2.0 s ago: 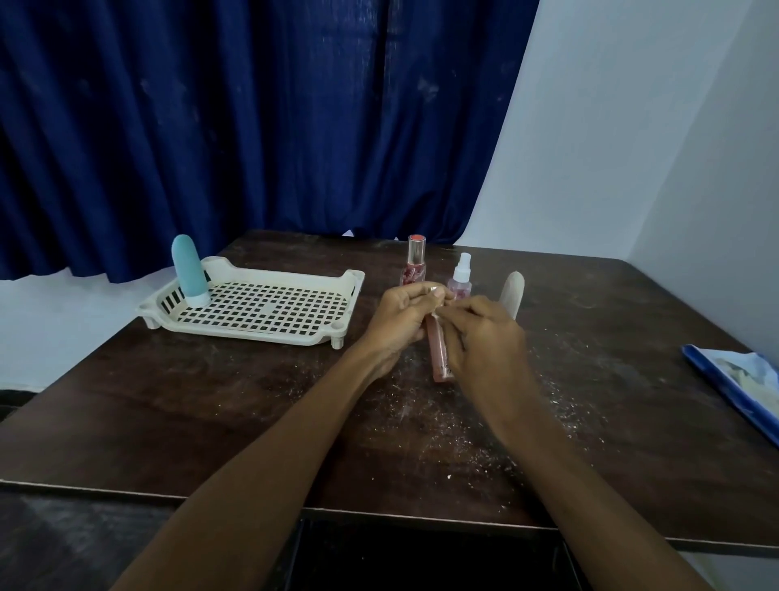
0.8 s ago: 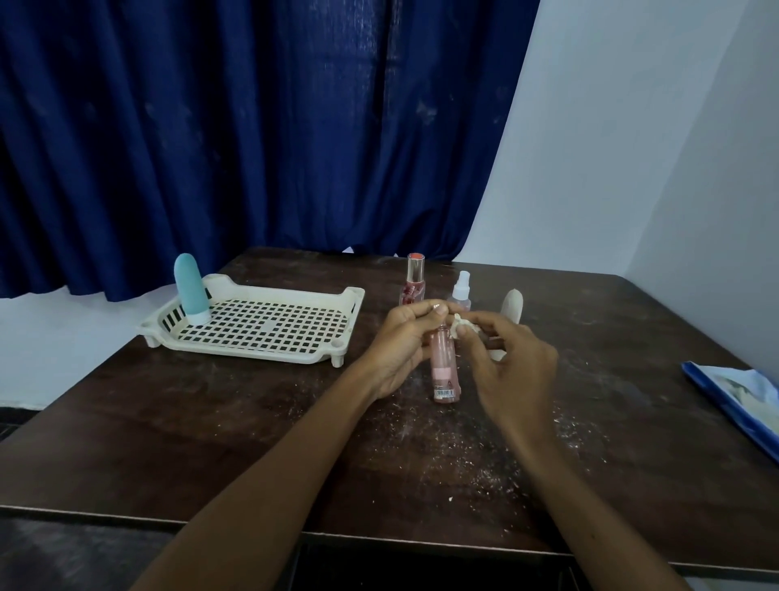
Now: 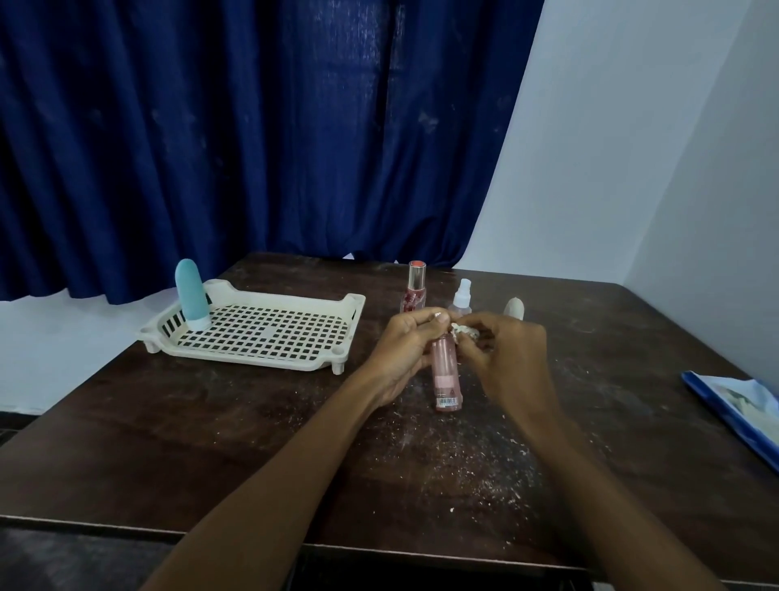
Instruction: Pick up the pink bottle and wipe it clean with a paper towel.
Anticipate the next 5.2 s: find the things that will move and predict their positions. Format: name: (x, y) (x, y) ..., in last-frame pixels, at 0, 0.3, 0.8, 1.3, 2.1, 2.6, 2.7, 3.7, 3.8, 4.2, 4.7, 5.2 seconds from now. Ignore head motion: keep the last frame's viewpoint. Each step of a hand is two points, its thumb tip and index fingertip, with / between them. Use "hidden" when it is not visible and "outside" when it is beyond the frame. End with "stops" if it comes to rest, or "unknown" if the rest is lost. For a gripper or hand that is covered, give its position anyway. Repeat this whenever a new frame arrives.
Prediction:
crumpled white paper towel: (463, 331) (462, 343) (462, 362) (458, 363) (466, 387) (447, 411) (455, 409) (460, 374) (460, 352) (457, 375) (456, 349) (463, 344)
right hand: (457, 335)/(456, 317) (459, 346)/(455, 323) (454, 365)/(451, 345) (450, 367)/(446, 347) (460, 396)/(456, 374) (445, 419)/(439, 399) (454, 418)/(447, 399) (452, 382)/(449, 363) (452, 360)/(448, 335) (451, 382)/(447, 366) (450, 357)/(449, 330) (459, 346)/(454, 326)

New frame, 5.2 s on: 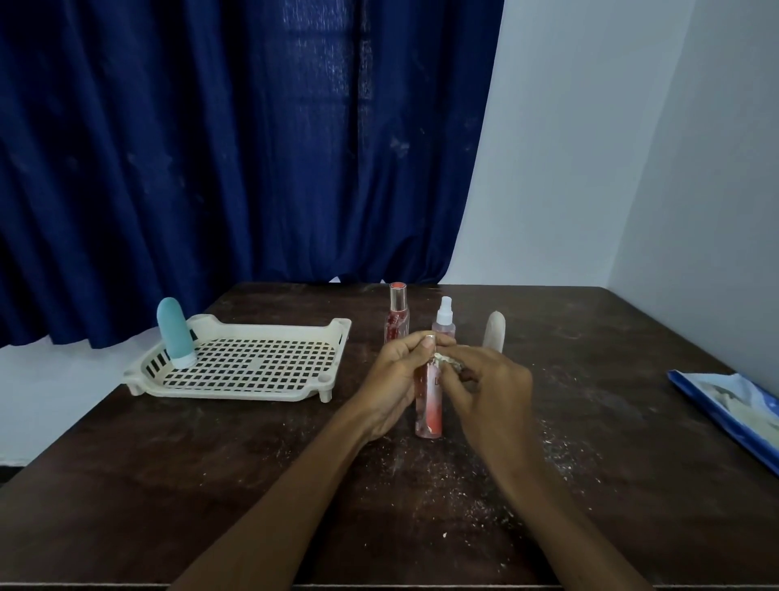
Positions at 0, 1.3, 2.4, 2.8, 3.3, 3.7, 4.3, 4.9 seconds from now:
crumpled white paper towel: (446, 362) (423, 410) (442, 375) (447, 401) (434, 376) (438, 406) (441, 397) (440, 361)
right hand: (442, 365)/(435, 345) (432, 426)/(423, 405) (447, 382)/(431, 356) (448, 408)/(437, 388) (439, 384)/(433, 360) (435, 412)/(428, 397) (439, 400)/(431, 388) (440, 363)/(429, 342)

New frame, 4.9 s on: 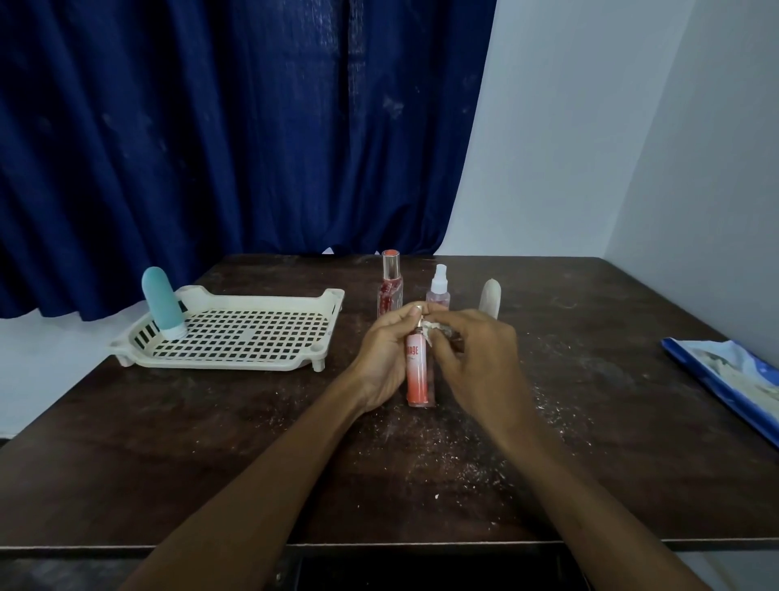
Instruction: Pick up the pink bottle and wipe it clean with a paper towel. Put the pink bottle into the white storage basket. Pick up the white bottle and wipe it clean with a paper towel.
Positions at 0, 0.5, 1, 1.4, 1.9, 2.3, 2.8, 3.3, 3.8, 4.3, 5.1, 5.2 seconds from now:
pink and orange perfume bottle: (417, 362) (413, 355) (415, 355) (409, 347) (332, 314) (181, 289) (187, 301) (190, 308) (196, 307) stops
crumpled white paper towel: (433, 328) (430, 366) (449, 389) (449, 372) (431, 374) (384, 375) (381, 384) (381, 383) (389, 380) (534, 336) (562, 348) (563, 348)
left hand: (420, 310)/(447, 312) (415, 301)/(434, 312) (413, 299)/(430, 309) (414, 294)/(431, 304) (341, 270)/(338, 247) (201, 261)/(181, 238) (202, 271)/(184, 261) (199, 275)/(183, 267) (213, 260)/(196, 250) (479, 270)/(475, 253) (497, 300)/(492, 272) (497, 302)/(495, 279)
right hand: (433, 330)/(422, 309) (427, 370)/(418, 356) (444, 398)/(441, 391) (447, 378)/(444, 369) (428, 381)/(427, 368) (378, 382)/(375, 366) (379, 398)/(372, 376) (378, 394)/(373, 377) (387, 387)/(382, 371) (537, 333)/(542, 325) (567, 346)/(569, 336) (565, 345)/(571, 336)

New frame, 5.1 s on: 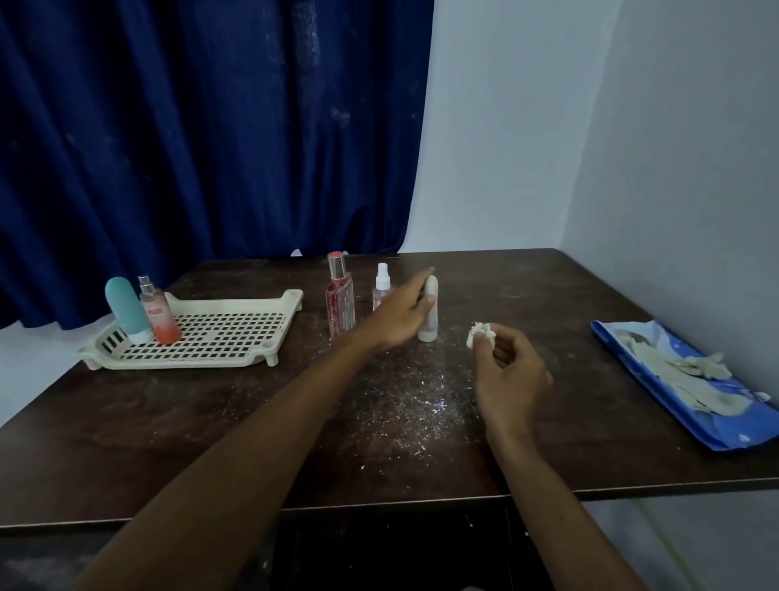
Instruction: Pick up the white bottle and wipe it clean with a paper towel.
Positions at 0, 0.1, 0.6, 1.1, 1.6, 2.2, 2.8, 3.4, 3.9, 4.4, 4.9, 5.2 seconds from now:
crumpled white paper towel: (481, 334) (480, 334) (457, 333) (411, 307) (397, 302) (398, 301) (401, 301) (410, 294) (398, 298) (397, 305) (402, 310) (403, 317)
white squeeze bottle: (430, 310) (429, 309) (397, 342) (388, 343) (390, 346) (390, 346) (393, 345) (384, 340) (383, 346) (382, 346) (379, 341) (382, 346)
left hand: (432, 294)/(431, 268) (432, 296)/(434, 274) (394, 305)/(424, 313) (379, 307)/(409, 313) (386, 308)/(412, 312) (389, 310)/(410, 314) (395, 311)/(412, 319) (376, 306)/(410, 310) (377, 310)/(405, 331) (378, 308)/(405, 329) (372, 304)/(403, 315) (375, 308)/(404, 325)
right hand: (484, 332)/(487, 323) (482, 331)/(487, 322) (462, 332)/(457, 313) (407, 307)/(408, 297) (395, 306)/(396, 294) (396, 307)/(391, 293) (402, 307)/(394, 294) (410, 292)/(409, 279) (399, 299)/(391, 291) (398, 306)/(389, 295) (403, 309)/(396, 296) (396, 320)/(390, 307)

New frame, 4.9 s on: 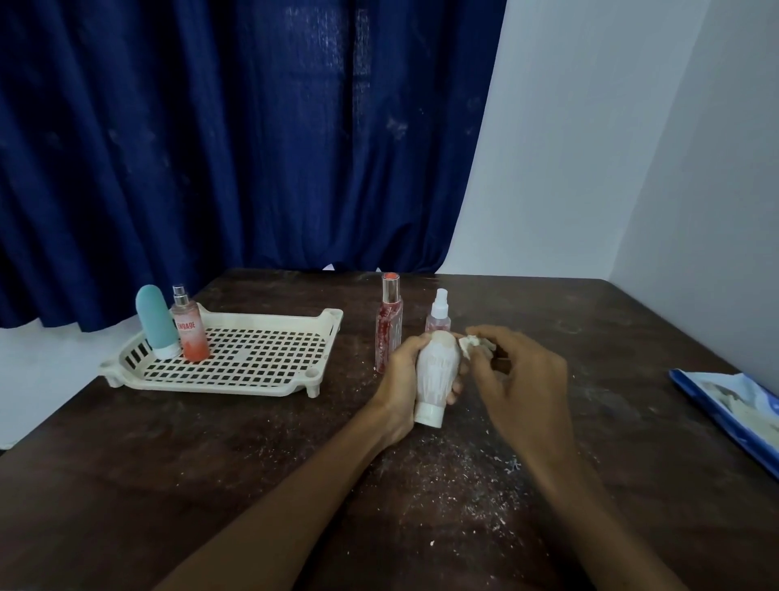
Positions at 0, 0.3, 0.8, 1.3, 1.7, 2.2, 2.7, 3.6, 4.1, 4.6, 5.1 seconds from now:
crumpled white paper towel: (475, 347) (473, 354) (466, 353) (471, 352) (469, 351) (471, 349) (461, 357) (477, 366) (467, 361) (466, 369) (453, 356)
white squeeze bottle: (436, 378) (438, 384) (439, 384) (444, 386) (445, 386) (450, 387) (441, 390) (436, 381) (437, 384) stops
left hand: (434, 336)/(469, 351) (436, 341)/(468, 362) (441, 339)/(472, 361) (450, 341)/(479, 354) (450, 340)/(483, 354) (454, 348)/(482, 337) (449, 349)/(477, 337) (434, 336)/(475, 345) (431, 339)/(466, 351) (429, 339)/(470, 352) (435, 341)/(465, 351)
right hand: (476, 347)/(468, 331) (464, 357)/(457, 343) (460, 359)/(453, 343) (466, 361)/(466, 341) (466, 359)/(464, 340) (468, 357)/(466, 337) (459, 365)/(453, 346) (474, 366)/(471, 350) (461, 364)/(459, 341) (457, 374)/(458, 353) (448, 362)/(449, 338)

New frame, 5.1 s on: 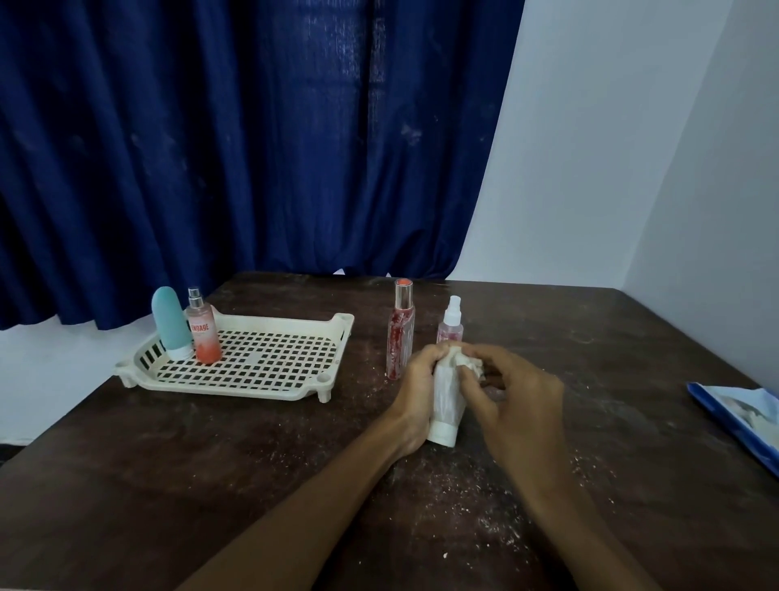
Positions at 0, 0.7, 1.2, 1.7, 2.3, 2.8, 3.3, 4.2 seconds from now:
crumpled white paper towel: (467, 364) (464, 371) (470, 370) (464, 375) (463, 371) (481, 374) (492, 375) (470, 386)
right hand: (462, 371)/(463, 346) (460, 378)/(457, 356) (466, 374)/(462, 350) (460, 382)/(458, 358) (458, 380)/(456, 355) (478, 373)/(475, 356) (480, 377)/(491, 358) (469, 391)/(466, 373)

